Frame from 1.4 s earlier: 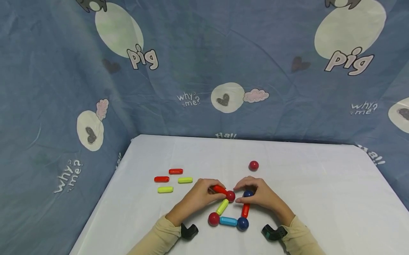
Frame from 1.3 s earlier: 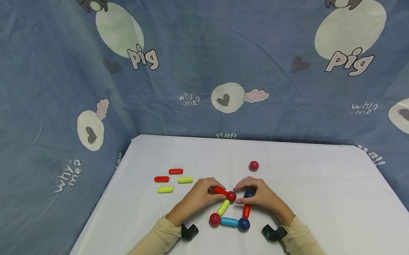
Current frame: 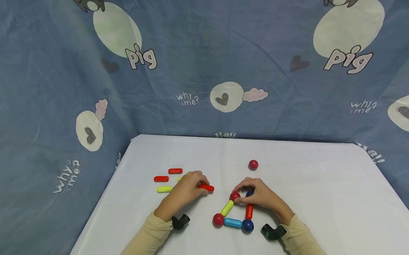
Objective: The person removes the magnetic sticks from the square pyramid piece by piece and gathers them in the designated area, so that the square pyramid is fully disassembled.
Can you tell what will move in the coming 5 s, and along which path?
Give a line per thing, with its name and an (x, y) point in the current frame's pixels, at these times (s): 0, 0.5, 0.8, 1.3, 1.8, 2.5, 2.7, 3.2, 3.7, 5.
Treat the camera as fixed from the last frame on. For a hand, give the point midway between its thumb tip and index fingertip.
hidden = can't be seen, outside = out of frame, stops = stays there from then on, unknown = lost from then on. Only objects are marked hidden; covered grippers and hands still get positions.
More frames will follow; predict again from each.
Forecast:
red magnetic stick: (206, 188) (193, 185) stops
red magnetic ball: (235, 197) (235, 197) (235, 197) (235, 197) (234, 194) (236, 191) (237, 191) (238, 192) (237, 194) (264, 164)
yellow magnetic stick: (228, 208) (227, 208) (227, 208) (227, 207) (225, 202) (224, 196) (225, 196) (225, 196) (224, 196) (224, 199)
red magnetic ball: (219, 220) (218, 219) (217, 219) (217, 218) (213, 214) (214, 198) stops
light blue magnetic stick: (233, 223) (232, 223) (232, 222) (232, 222) (225, 218) (220, 214) (218, 217) (213, 215) stops
dark blue magnetic ball: (247, 226) (246, 226) (246, 226) (246, 225) (237, 226) (227, 227) (223, 230) (214, 228) (210, 229) (210, 229)
red magnetic stick: (249, 211) (248, 212) (248, 211) (248, 211) (245, 212) (239, 220) (237, 225) (229, 229) (225, 231) (226, 232)
dark blue magnetic ball: (250, 193) (250, 194) (249, 194) (250, 194) (250, 201) (251, 213) (251, 219) (243, 229) (240, 233) (240, 232)
left hand: (203, 190) (188, 187) (187, 187) (207, 195) (214, 208) (216, 200) stops
right hand: (228, 195) (228, 195) (228, 195) (228, 194) (229, 193) (229, 190) (229, 190) (229, 191) (229, 193) (257, 163)

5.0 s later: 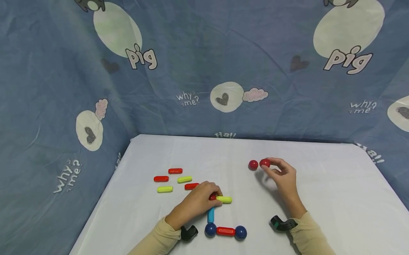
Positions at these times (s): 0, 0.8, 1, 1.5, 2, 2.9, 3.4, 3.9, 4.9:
yellow magnetic stick: (224, 199) (224, 200) (225, 199) (223, 192) (219, 191) (212, 196) (173, 194) (167, 201) (167, 202)
red magnetic ball: (213, 197) (214, 197) (213, 197) (226, 198) (228, 198) stops
light blue magnetic stick: (211, 215) (211, 216) (211, 216) (220, 212) (223, 211) stops
dark blue magnetic ball: (210, 229) (210, 230) (210, 230) (215, 226) stops
dark blue magnetic ball: (240, 232) (241, 233) (240, 233) (242, 242) (243, 244) stops
left hand: (216, 200) (217, 200) (217, 200) (219, 194) (218, 193) (209, 197) (172, 196) (165, 202) (168, 199)
right hand: (257, 163) (258, 165) (258, 164) (254, 165) (223, 196) stops

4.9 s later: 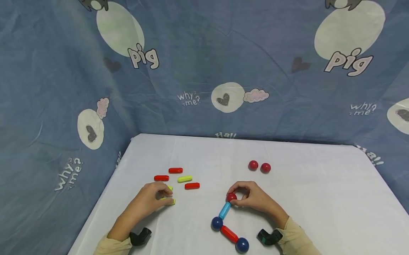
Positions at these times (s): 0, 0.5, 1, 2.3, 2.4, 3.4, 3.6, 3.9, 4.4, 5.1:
red magnetic ball: (231, 198) (231, 198) (231, 198) (273, 164) (280, 163) (277, 169) (276, 171) stops
light blue magnetic stick: (225, 210) (224, 211) (226, 209) (224, 215) (225, 215) (224, 215) (225, 213) (227, 207) (224, 202) (220, 205)
dark blue magnetic ball: (217, 224) (217, 223) (217, 224) (213, 228) (213, 228) (213, 228) (213, 226) (216, 211) (226, 204) (233, 206)
red magnetic stick: (229, 234) (230, 234) (229, 234) (226, 237) (226, 237) (226, 238) (225, 236) (224, 228) (229, 219) (230, 222)
dark blue magnetic ball: (242, 245) (242, 245) (242, 245) (239, 247) (239, 247) (240, 247) (238, 247) (232, 243) (234, 234) (228, 238)
left hand: (168, 198) (205, 204) (220, 213) (217, 219) (217, 219) (217, 219) (218, 216) (221, 210) (221, 203) (217, 206)
right hand: (223, 197) (223, 196) (224, 197) (266, 163) (273, 161) (269, 164) (271, 163) (268, 162) (229, 191) (224, 204)

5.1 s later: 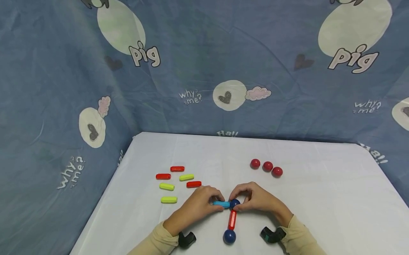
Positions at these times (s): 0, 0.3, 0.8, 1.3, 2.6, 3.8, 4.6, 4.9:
light blue magnetic stick: (222, 204) (217, 205) (206, 198) stops
dark blue magnetic ball: (235, 205) (236, 203) (235, 203) (235, 203) (234, 202) (258, 174) stops
red magnetic stick: (232, 220) (233, 218) (233, 218) (232, 218) (228, 214) (229, 218) (225, 199) (223, 200)
dark blue magnetic ball: (229, 237) (229, 234) (229, 234) (227, 233) (219, 228) (220, 233) (233, 207) (235, 203)
left hand: (219, 205) (214, 205) (202, 199) (216, 202) (222, 215) (224, 218) (218, 199) (218, 200)
right hand: (226, 202) (227, 202) (228, 201) (227, 201) (226, 200) (248, 171) (226, 201) (227, 200)

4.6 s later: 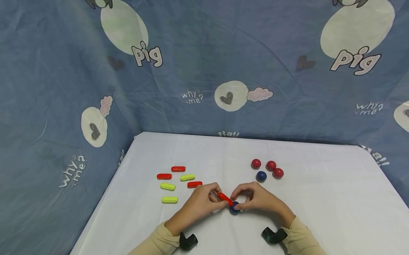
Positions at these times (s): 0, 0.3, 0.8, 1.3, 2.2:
red magnetic stick: (226, 199) (224, 201) (218, 194) (212, 177) (212, 182)
left hand: (219, 200) (219, 201) (213, 194) (207, 177) (226, 209)

